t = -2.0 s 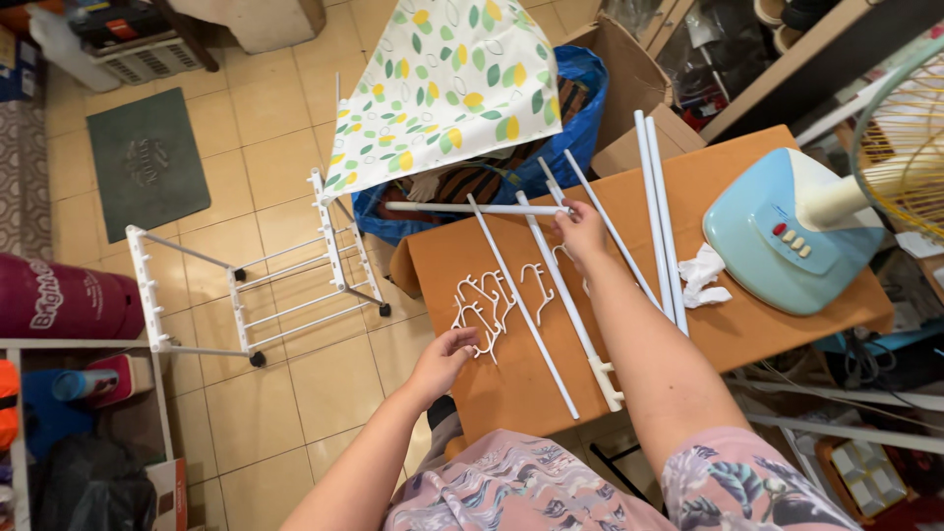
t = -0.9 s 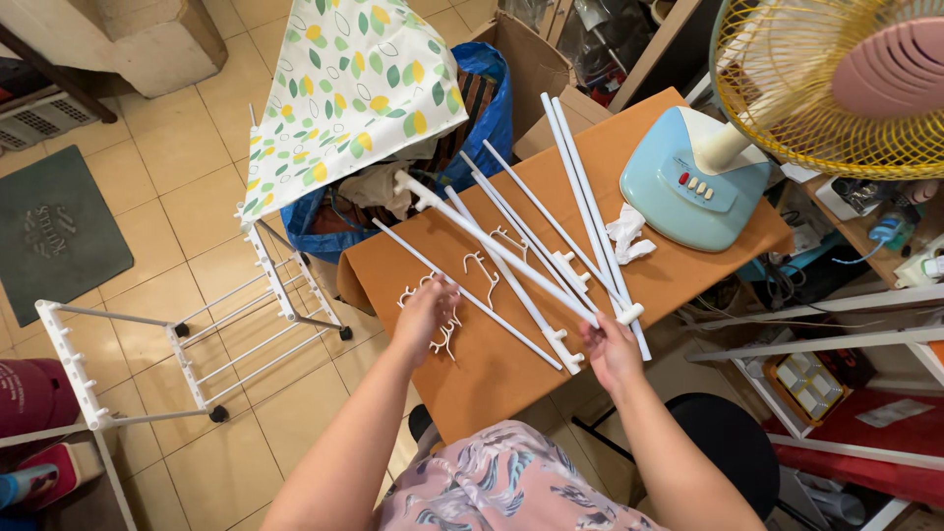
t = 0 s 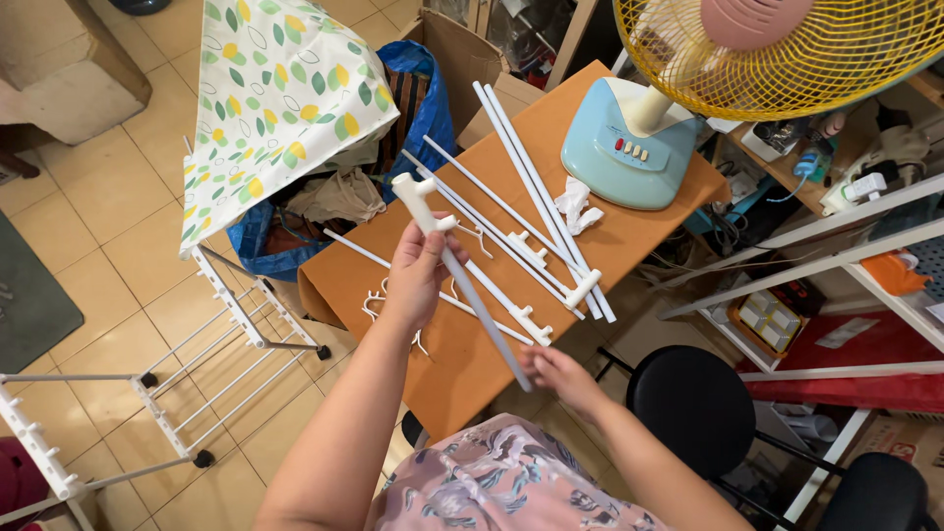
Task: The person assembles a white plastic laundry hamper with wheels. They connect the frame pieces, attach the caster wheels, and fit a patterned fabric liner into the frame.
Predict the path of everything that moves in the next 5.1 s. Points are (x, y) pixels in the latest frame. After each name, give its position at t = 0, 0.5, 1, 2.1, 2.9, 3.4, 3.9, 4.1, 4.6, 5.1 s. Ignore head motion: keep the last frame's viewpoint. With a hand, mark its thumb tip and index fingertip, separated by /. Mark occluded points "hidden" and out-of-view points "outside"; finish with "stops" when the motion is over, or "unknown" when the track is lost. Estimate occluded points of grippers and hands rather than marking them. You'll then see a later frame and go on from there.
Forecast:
white pole with pegged end connector: (460, 277) (433, 281) (405, 297) (394, 284) (357, 311) (393, 325) (432, 314) (458, 260) (490, 240) (479, 233)
pair of thin white rods joined by a connector: (504, 221) (504, 221) (495, 219) (492, 235) (460, 284) (431, 285) (434, 268) stops
left hand: (435, 232)/(445, 218) (418, 249)/(413, 229) (386, 266)/(377, 250) (368, 238)/(366, 224) (313, 253)/(318, 235) (355, 285)/(348, 271) (392, 274)/(387, 261) (418, 283)/(411, 266) (404, 319)/(410, 303) (336, 361)/(340, 344)
right hand: (535, 361)/(523, 352) (469, 346)/(464, 328) (546, 278)/(557, 250) (546, 333)/(511, 303) (525, 340)/(533, 299) (472, 346)/(496, 297) (468, 345)/(459, 335) (494, 316)/(492, 298) (507, 272)/(504, 249) (482, 279)/(482, 246)

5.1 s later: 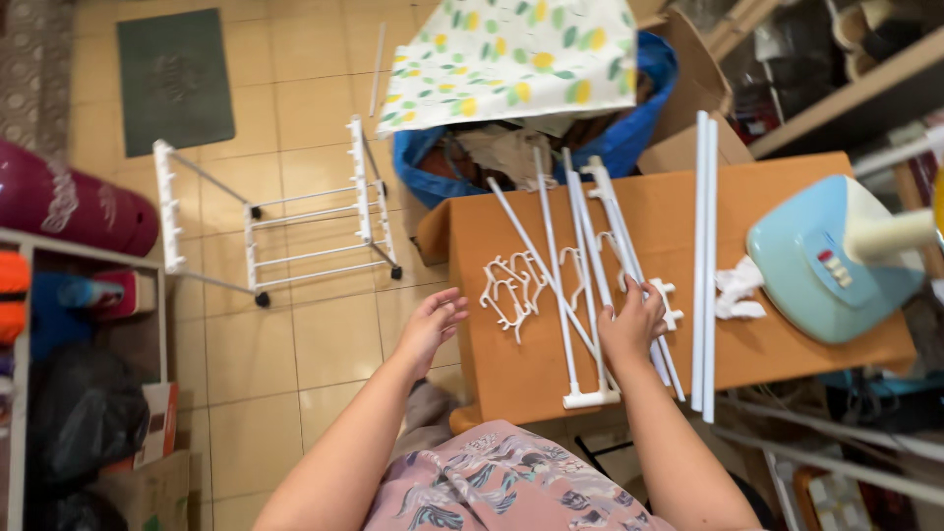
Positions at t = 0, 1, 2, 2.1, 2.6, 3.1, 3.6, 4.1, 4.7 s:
white pole with pegged end connector: (627, 265) outside stops
white hamper frame with black caster wheels: (283, 229) (283, 229) (312, 203) (302, 193) (243, 177) (180, 128) (128, 48) (206, 47) outside
left hand: (448, 307)/(455, 293) (168, 256)/(184, 249) (211, 225)/(221, 229) (211, 215)/(223, 217) (179, 161)/(190, 150) (94, 195)/(107, 203) (1, 105)/(10, 119) (10, 73)/(2, 73) (1, 52)/outside
right hand: (608, 311)/(628, 280) (245, 251)/(245, 230) (225, 226)/(230, 213) (217, 212)/(223, 206) (184, 153)/(185, 139) (80, 9)/(83, 1) outside outside (267, 25)/outside

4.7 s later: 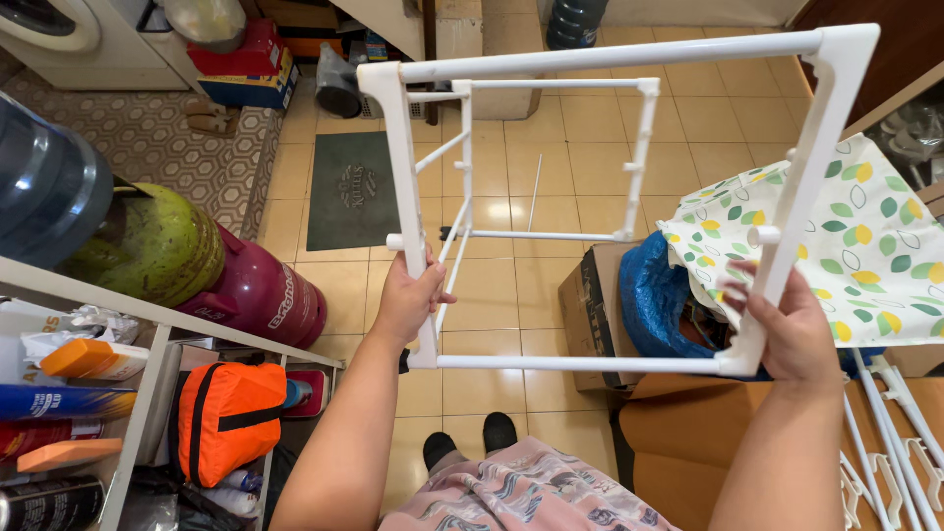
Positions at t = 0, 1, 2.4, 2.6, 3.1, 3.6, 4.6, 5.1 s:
white hamper frame with black caster wheels: (568, 199) (445, 222) (482, 210) (471, 213) (501, 230) (492, 237) (476, 293) (474, 292)
left hand: (442, 266)/(431, 260) (459, 297)/(459, 271) (438, 198)/(447, 183) (476, 215)/(485, 200) (510, 260)/(515, 248) (484, 251)/(495, 230) (520, 236)/(514, 228) (525, 248)/(516, 239)
right hand: (756, 296)/(775, 252) (486, 220)/(483, 197) (576, 317)/(565, 310) (565, 318)/(570, 304) (549, 122)/(545, 138) (521, 220)/(553, 242) (568, 274)/(563, 240) (526, 285)/(539, 262)

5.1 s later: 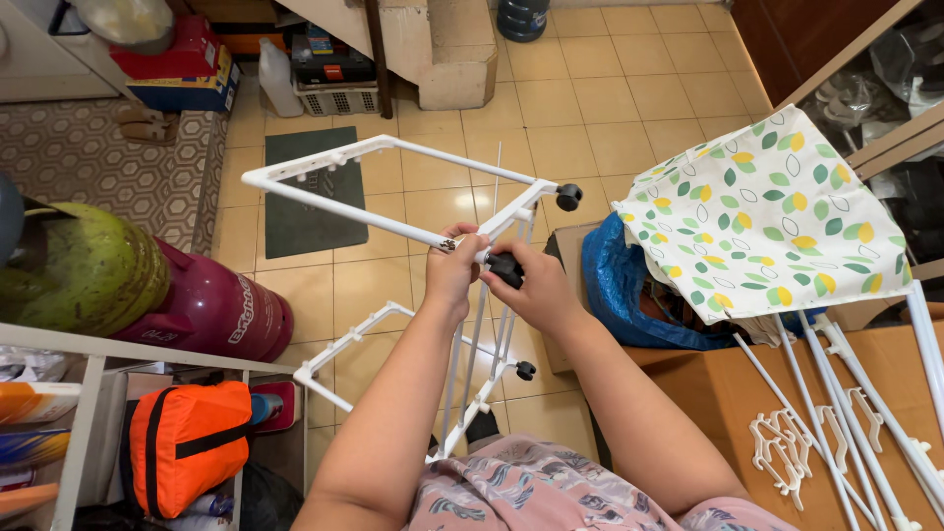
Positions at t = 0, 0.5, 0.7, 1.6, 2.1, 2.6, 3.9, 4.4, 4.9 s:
white hamper frame with black caster wheels: (435, 288) (439, 282) (433, 271) (409, 252) (416, 260) (410, 252) (406, 253) (409, 260) (406, 264)
left hand: (482, 238)/(473, 230) (483, 243)/(477, 231) (488, 246)/(483, 231) (507, 242)/(492, 221) (510, 244)/(495, 223) (518, 248)/(505, 226) (510, 241)/(494, 220) stops
right hand: (484, 278)/(495, 253) (504, 274)/(504, 256) (513, 265)/(501, 264) (557, 265)/(524, 261) (555, 260)/(534, 247) (532, 288)/(530, 278) (551, 288)/(560, 250) (557, 277)/(545, 265) (580, 244)/(561, 281)

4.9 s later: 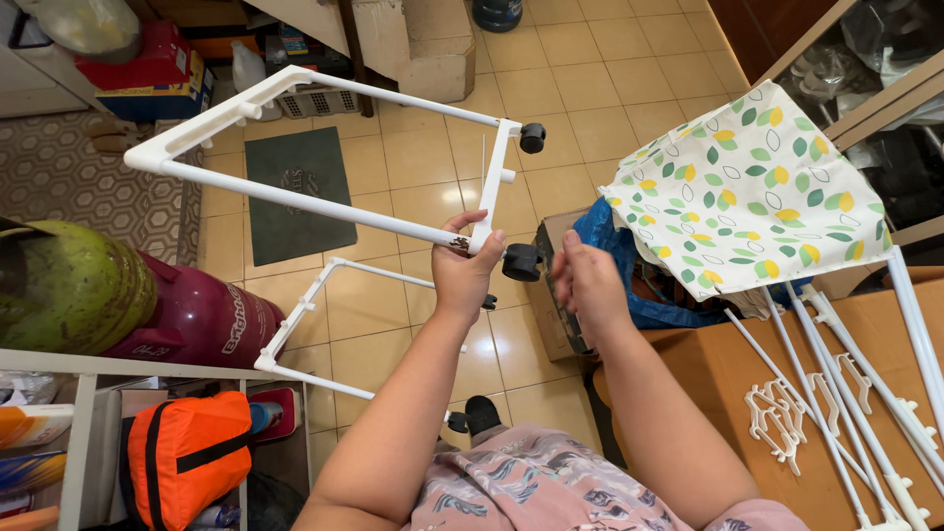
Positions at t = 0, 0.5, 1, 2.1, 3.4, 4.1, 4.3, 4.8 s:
white hamper frame with black caster wheels: (395, 261) (392, 261) (398, 258) (390, 255) (419, 245) (443, 241) (446, 230) (448, 229)
left hand: (501, 235)/(484, 215) (496, 230)/(478, 211) (501, 236)/(484, 215) (503, 236)/(481, 205) (492, 285)/(482, 244) (381, 267)/(387, 230) (293, 217)/(299, 203) (399, 232)/(397, 197)
right hand: (570, 236)/(552, 273) (535, 276)/(531, 272) (546, 280)/(533, 264) (563, 270)/(554, 254) (569, 228)/(540, 233) (536, 269)/(542, 266) (548, 286)/(554, 281) (558, 286)/(558, 279)

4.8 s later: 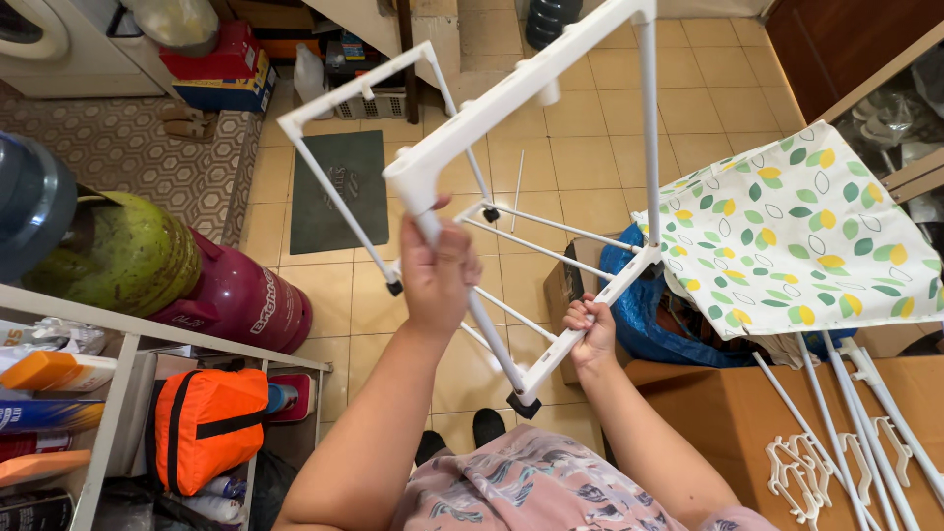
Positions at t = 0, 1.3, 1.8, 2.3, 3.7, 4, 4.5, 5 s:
white hamper frame with black caster wheels: (487, 236) (465, 206) (434, 207) (456, 220) (437, 259) (440, 255) (453, 273) (447, 272)
left hand: (445, 232)/(444, 200) (570, 178)/(563, 187) (518, 206)/(518, 194) (515, 252)/(513, 262) (266, 279)/(278, 280) (332, 284)/(338, 284) (369, 309)/(373, 302) (358, 327)/(355, 317)
right hand: (589, 303)/(589, 296) (554, 301)/(563, 296) (539, 327)/(534, 289) (608, 154)/(636, 105) (572, 263)/(574, 263) (574, 254)/(564, 264) (554, 290)/(545, 293) (545, 303)/(538, 306)

